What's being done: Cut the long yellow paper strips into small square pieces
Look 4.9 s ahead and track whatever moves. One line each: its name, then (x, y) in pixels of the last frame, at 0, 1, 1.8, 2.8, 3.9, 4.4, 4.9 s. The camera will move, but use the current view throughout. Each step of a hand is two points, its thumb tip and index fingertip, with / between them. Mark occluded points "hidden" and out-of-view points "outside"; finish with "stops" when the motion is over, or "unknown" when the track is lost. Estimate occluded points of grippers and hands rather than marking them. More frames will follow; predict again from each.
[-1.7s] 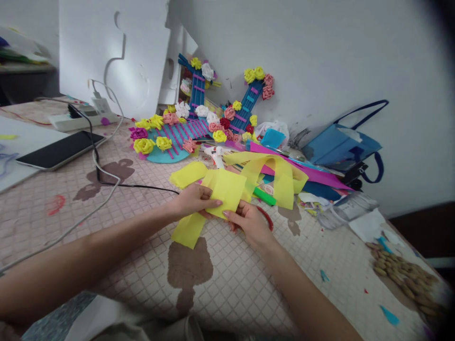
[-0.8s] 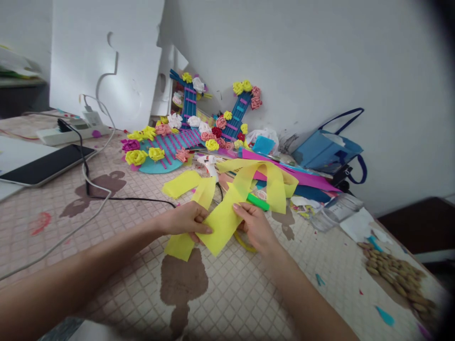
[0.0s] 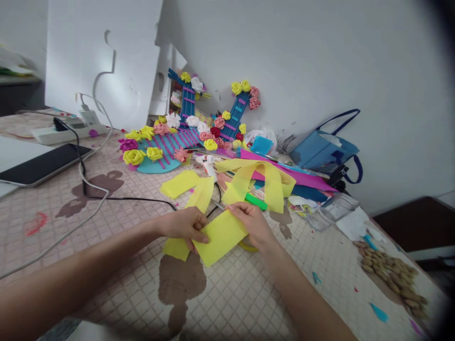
scissors with red and yellow handles: (244, 239) (244, 239) (244, 239) (244, 239) (244, 239) (239, 222) (258, 201)
folded yellow paper strip: (220, 236) (212, 222) (197, 234) (200, 230) (201, 209) (198, 205) (193, 197)
left hand: (209, 246)/(208, 245) (196, 235)/(201, 232) (214, 220)/(217, 215) (216, 197)/(203, 209) (209, 214)/(207, 214) (206, 202)/(205, 208) (201, 194)/(204, 198)
right hand: (230, 207)/(227, 210) (231, 209)/(228, 215) (218, 221)/(214, 224) (222, 215)/(217, 223) (241, 220)/(245, 215) (241, 228)/(249, 225) (256, 216)/(253, 209)

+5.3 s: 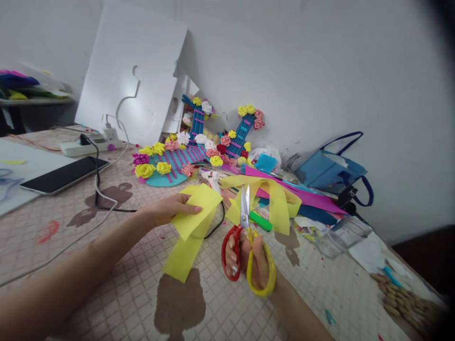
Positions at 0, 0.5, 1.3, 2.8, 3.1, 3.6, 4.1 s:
scissors with red and yellow handles: (247, 242) (236, 256) (235, 257) stops
folded yellow paper strip: (197, 210) (194, 207) (193, 217) (192, 218) (192, 219) (191, 218) (195, 223)
left hand: (202, 211)/(207, 208) (199, 207)/(205, 207) (195, 222)/(200, 222) (194, 226)/(198, 225) (194, 229)/(200, 226) (193, 225)/(197, 222) (196, 235)/(200, 232)
right hand: (261, 236)/(234, 248) (254, 237)/(220, 267) (251, 234)/(218, 272) (247, 238)/(221, 274) (247, 237)/(225, 275) (245, 240)/(226, 273) (246, 239)/(222, 273)

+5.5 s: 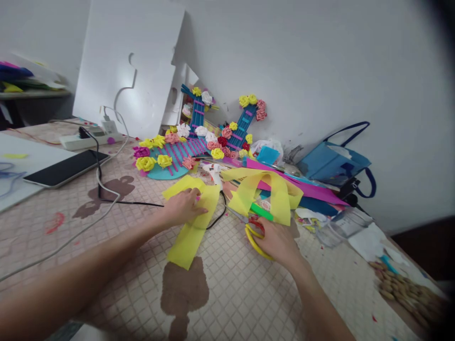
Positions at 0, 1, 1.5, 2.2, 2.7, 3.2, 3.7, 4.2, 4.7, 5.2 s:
long yellow paper strip: (196, 225) (193, 223) (198, 219) (218, 218) (219, 213) (210, 238) (211, 227) (218, 217) (217, 209) (220, 206)
left hand: (206, 210)/(199, 199) (202, 212)/(196, 211) (211, 205)/(209, 199) (219, 212)/(213, 213) (215, 207)/(216, 206) (209, 205)/(214, 206) (219, 215)/(218, 217) (219, 220)/(216, 223) (219, 215)/(217, 216) (219, 222)/(217, 223)
right hand: (250, 232)/(257, 226) (214, 214)/(210, 203) (228, 200)/(220, 195) (225, 212)/(227, 215) (227, 212)/(229, 209) (233, 213)/(227, 215) (225, 214)/(227, 206) (223, 215)/(223, 215) (216, 222)/(216, 222) (219, 220)/(219, 219)

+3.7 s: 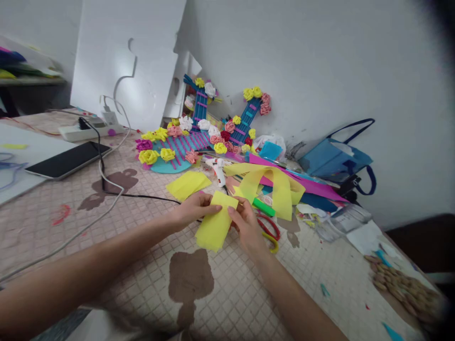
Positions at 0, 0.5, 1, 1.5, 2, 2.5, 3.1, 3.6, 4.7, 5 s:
long yellow paper strip: (216, 221) (223, 211) (222, 203) (224, 200) (224, 200) (223, 200) (229, 212) (226, 219) (224, 223) (222, 228)
left hand: (225, 209)/(223, 211) (224, 214)/(220, 217) (224, 209)/(222, 210) (224, 216)/(221, 216) (223, 218)/(222, 215) (222, 206)/(220, 213) (224, 221)/(213, 222) (221, 227)/(209, 227) (219, 231)/(208, 230) (215, 236)/(215, 234)
right hand: (230, 208)/(232, 200) (228, 209)/(227, 209) (221, 216)/(221, 216) (224, 214)/(223, 213) (226, 213)/(225, 212) (223, 215)/(223, 213) (230, 209)/(228, 202) (241, 201)/(240, 206) (239, 203)/(238, 208) (233, 208)/(235, 213)

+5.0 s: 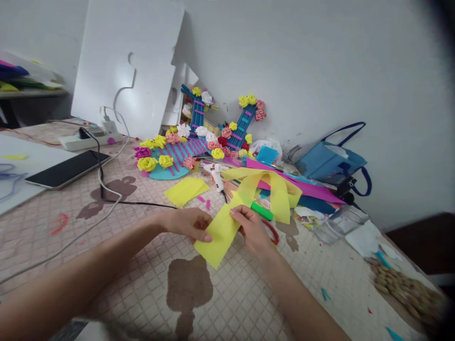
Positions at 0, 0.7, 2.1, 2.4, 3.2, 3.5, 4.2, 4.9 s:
scissors with red and yellow handles: (268, 232) (268, 232) (268, 232) (268, 232) (254, 230) (252, 217) (239, 234) (235, 237)
long yellow paper strip: (220, 233) (207, 241) (209, 228) (208, 223) (205, 217) (205, 205) (201, 200) (198, 199)
left hand: (213, 241)/(214, 239) (219, 211)/(211, 215) (220, 215)/(213, 224) (217, 218)/(206, 224) (212, 217)/(210, 218) (211, 205)/(211, 206) (207, 196)/(208, 200) (204, 194)/(206, 198)
right hand: (231, 212)/(233, 218) (225, 215)/(225, 222) (230, 211)/(229, 218) (242, 206)/(240, 212) (255, 234)/(262, 229) (252, 222)/(254, 217) (260, 227)/(230, 243) (251, 220)/(225, 244)

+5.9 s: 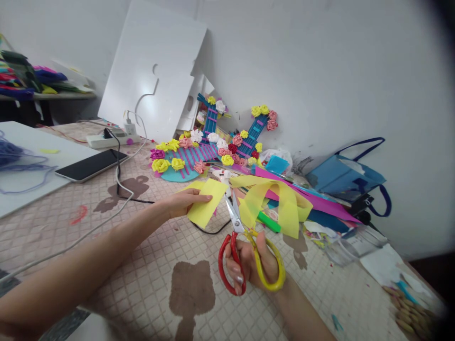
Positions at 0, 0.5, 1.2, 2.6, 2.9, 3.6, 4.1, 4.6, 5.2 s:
scissors with red and yellow handles: (245, 245) (244, 246) (242, 249) (241, 252) (241, 255) (238, 253) (238, 254) (238, 251) (238, 256)
long yellow paper strip: (207, 203) (207, 207) (202, 212) (196, 211) (197, 214) (196, 215) (197, 221) (197, 221) (195, 189)
left hand: (214, 199)/(214, 203) (213, 204)/(215, 208) (204, 218)/(207, 216) (199, 216)/(201, 215) (200, 221)/(202, 220) (200, 223)/(201, 222) (201, 229)/(204, 227) (201, 231)/(203, 228) (195, 190)/(188, 187)
right hand: (260, 230)/(231, 256) (258, 231)/(230, 257) (256, 234)/(233, 261) (252, 237)/(230, 266) (252, 237)/(227, 266) (249, 240)/(229, 264) (249, 238)/(227, 264) (247, 239)/(227, 264) (232, 262)/(240, 254)

